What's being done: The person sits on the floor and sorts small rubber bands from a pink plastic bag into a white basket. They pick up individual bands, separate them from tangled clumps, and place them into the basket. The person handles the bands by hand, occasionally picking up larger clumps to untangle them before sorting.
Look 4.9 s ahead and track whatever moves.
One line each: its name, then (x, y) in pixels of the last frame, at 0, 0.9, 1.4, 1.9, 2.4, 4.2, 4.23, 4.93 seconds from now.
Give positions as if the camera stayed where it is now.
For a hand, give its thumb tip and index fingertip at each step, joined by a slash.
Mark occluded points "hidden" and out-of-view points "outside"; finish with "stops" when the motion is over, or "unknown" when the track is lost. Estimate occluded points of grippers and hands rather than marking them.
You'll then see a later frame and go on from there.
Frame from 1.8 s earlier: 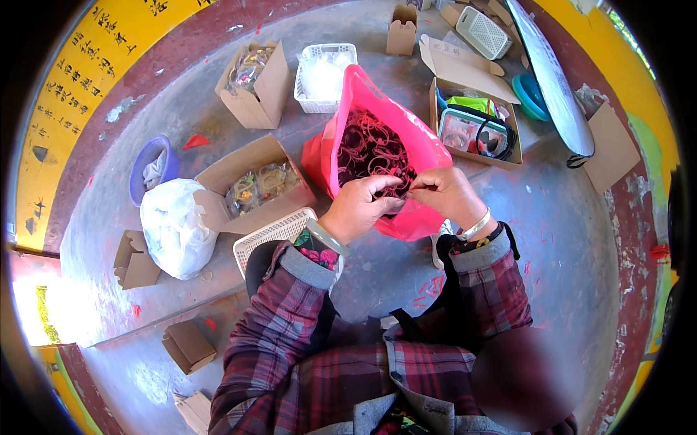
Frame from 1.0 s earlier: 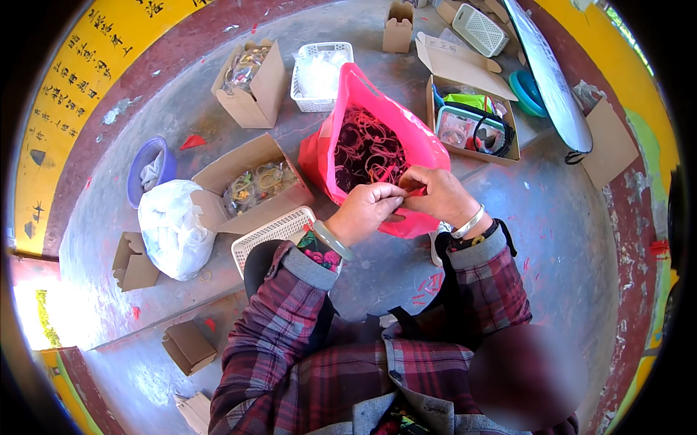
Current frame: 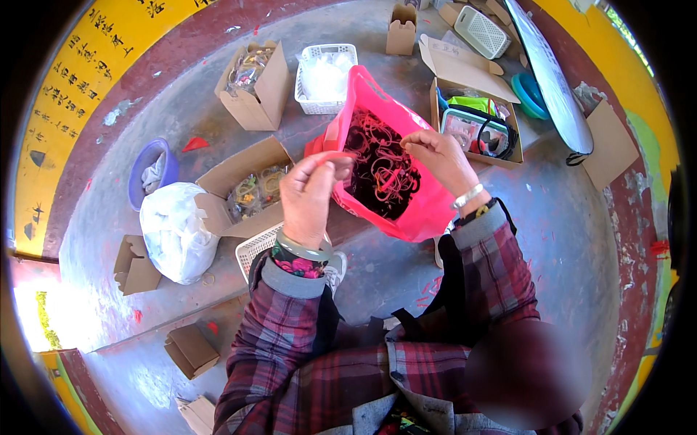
small clear plastic pouch: (341, 166) (342, 165) (345, 166) (345, 165) (340, 161) (372, 171) (372, 172) (383, 179)
thin red adhesive backing strip: (339, 156) (339, 154) (341, 155) (342, 153) (337, 150) (369, 162) (369, 163) (380, 169)
left hand: (330, 165)/(345, 157) (328, 161)/(345, 153) (336, 162)/(350, 155) (336, 160)/(350, 153) (327, 160)/(341, 150) (364, 167)/(374, 165) (366, 168)/(376, 166) (379, 174)/(388, 170)
right hand: (410, 149)/(406, 146) (387, 158)/(382, 155) (388, 183)/(387, 170) (381, 164)/(368, 154) (412, 165)/(402, 165) (414, 143)/(408, 139) (414, 142)/(409, 139) (412, 166)/(406, 160)

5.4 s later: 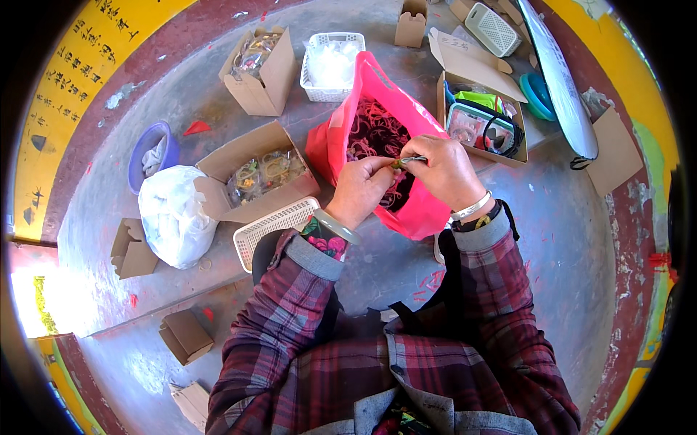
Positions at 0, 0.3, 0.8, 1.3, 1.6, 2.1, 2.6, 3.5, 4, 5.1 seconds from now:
small clear plastic pouch: (392, 176) (395, 181) (397, 180) (398, 182) (398, 182) (390, 177) (394, 181) (398, 181) (400, 179) (378, 141)
pale hair tie with green charm: (407, 162) (407, 166) (409, 162) (404, 172) (402, 174) (398, 154) (399, 164) (404, 166) (403, 167) (393, 140)
left hand: (388, 168)/(395, 163) (392, 164)/(404, 166) (389, 158)/(406, 163) (394, 165)/(406, 166) (394, 162)/(410, 170) (380, 154)/(397, 156) (388, 156)/(403, 161) (397, 158)/(410, 161) (399, 163)/(412, 166) (378, 153)/(382, 144)
right hand: (412, 162)/(409, 157) (414, 169)/(410, 164) (413, 159)/(410, 151) (410, 166)/(412, 161) (405, 169)/(405, 165) (430, 152)/(415, 146) (412, 175)/(402, 176) (405, 184)/(401, 181) (403, 192)/(400, 186) (406, 147)/(397, 144)

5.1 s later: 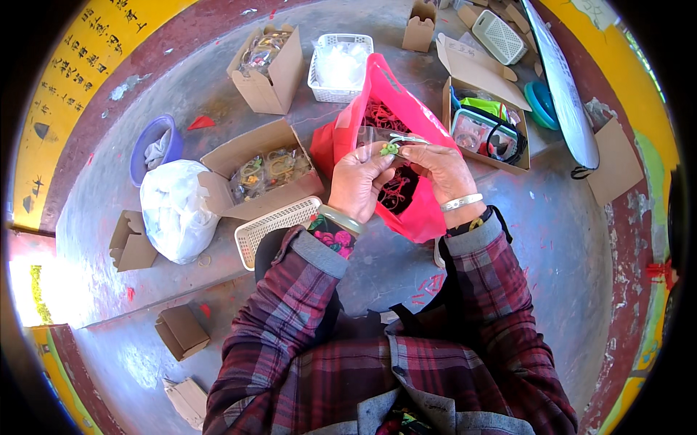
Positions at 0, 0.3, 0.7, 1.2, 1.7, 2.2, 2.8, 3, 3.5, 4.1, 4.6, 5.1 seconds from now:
small clear plastic pouch: (386, 142) (384, 141) (381, 138) (385, 140) (387, 137) (380, 143) (385, 150) (366, 137) (392, 139) (402, 159) (402, 166) (404, 173)
pale hair tie with green charm: (401, 142) (398, 141) (395, 140) (398, 140) (400, 141) (396, 142) (395, 147) (381, 133) (407, 134) (404, 156) (402, 160) (407, 168)
left hand: (386, 155)/(390, 146) (382, 153)/(388, 144) (379, 151)/(385, 144) (377, 149)/(389, 143) (374, 145)/(387, 141) (383, 149)/(391, 139) (391, 154)/(401, 146) (372, 140)/(378, 134) (401, 155)/(406, 145) (390, 144)/(406, 145) (391, 151)/(405, 152) (400, 159)/(410, 165)
right hand: (413, 150)/(404, 147) (409, 153)/(401, 149) (408, 153)/(399, 149) (410, 151)/(401, 142) (412, 151)/(403, 141) (406, 154)/(397, 144) (406, 155)/(396, 150) (412, 146)/(413, 127) (416, 142)/(413, 135) (419, 162)/(418, 149) (418, 158)/(412, 144) (416, 169)/(420, 160)

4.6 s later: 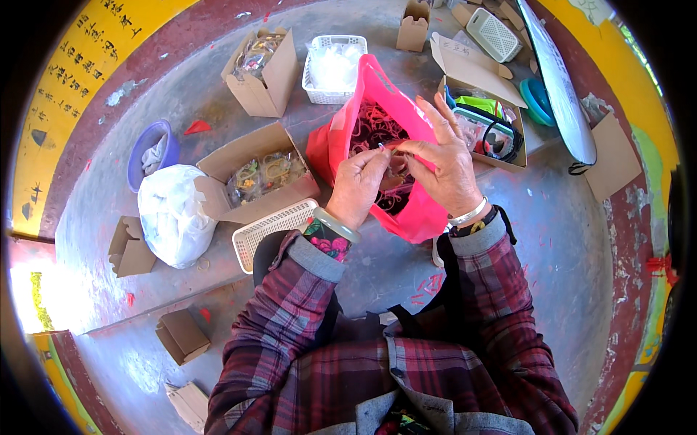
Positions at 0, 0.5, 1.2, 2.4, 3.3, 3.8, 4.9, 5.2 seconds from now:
pale hair tie with green charm: (396, 161) (402, 168) (402, 170) (400, 183) (399, 174) (399, 173) (398, 183) (400, 185)
left hand: (385, 152)/(400, 153) (394, 160)/(405, 166) (388, 154)/(405, 158) (397, 161)/(409, 162) (390, 154)/(397, 151) (387, 157)/(394, 152) (391, 159)/(402, 156) (398, 162)/(406, 156)
right hand: (413, 158)/(406, 144) (411, 170)/(415, 161) (410, 164)/(408, 155) (407, 171)/(409, 167) (413, 155)/(411, 154) (410, 156)/(408, 152) (404, 159)/(402, 151) (407, 160)/(405, 154)

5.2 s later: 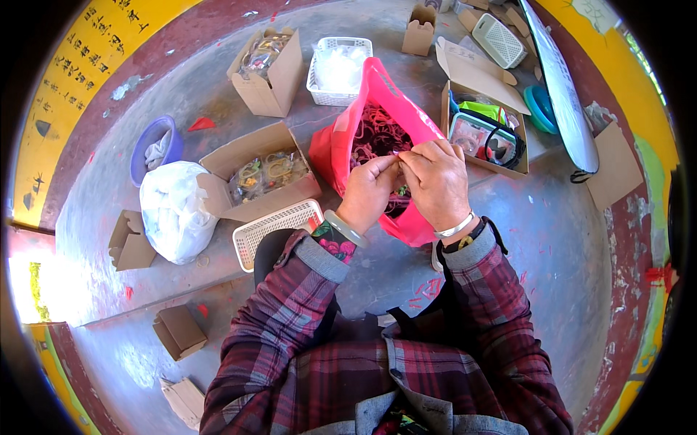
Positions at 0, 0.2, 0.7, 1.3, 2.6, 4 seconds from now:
pale hair tie with green charm: (401, 188) (405, 187) (409, 186) (414, 185) (408, 182) (414, 182)
thin red adhesive backing strip: (397, 154) (408, 154) (434, 154) (464, 155) hidden hidden
left hand: (399, 165)/(408, 159) (403, 173)/(409, 164) (404, 182)/(416, 170) (400, 170)/(413, 168) (392, 166)/(403, 165) (405, 171)/(417, 170)
right hand: (409, 164)/(407, 158) (416, 171)/(414, 167) (415, 180)/(416, 178) (472, 155)/(468, 154) (519, 268)/(507, 265) (425, 182)/(425, 171)

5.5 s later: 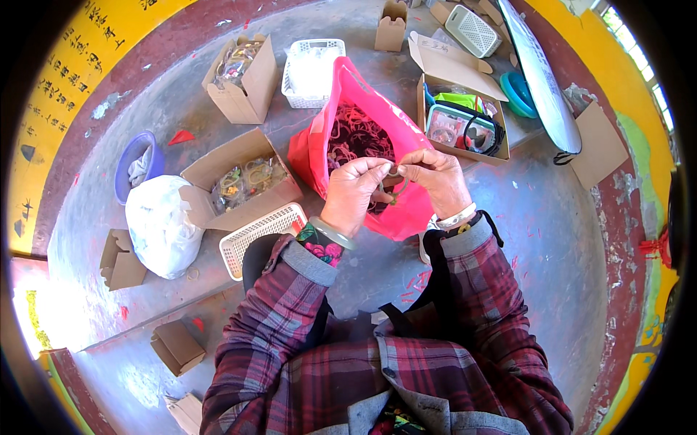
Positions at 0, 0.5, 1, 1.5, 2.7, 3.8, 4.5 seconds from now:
right hand: (402, 169)/(400, 164) (408, 171)/(400, 163) (408, 174)/(400, 173) (410, 176)/(398, 177) (408, 164)/(399, 163) (406, 169)/(401, 167) (415, 162)/(411, 164)

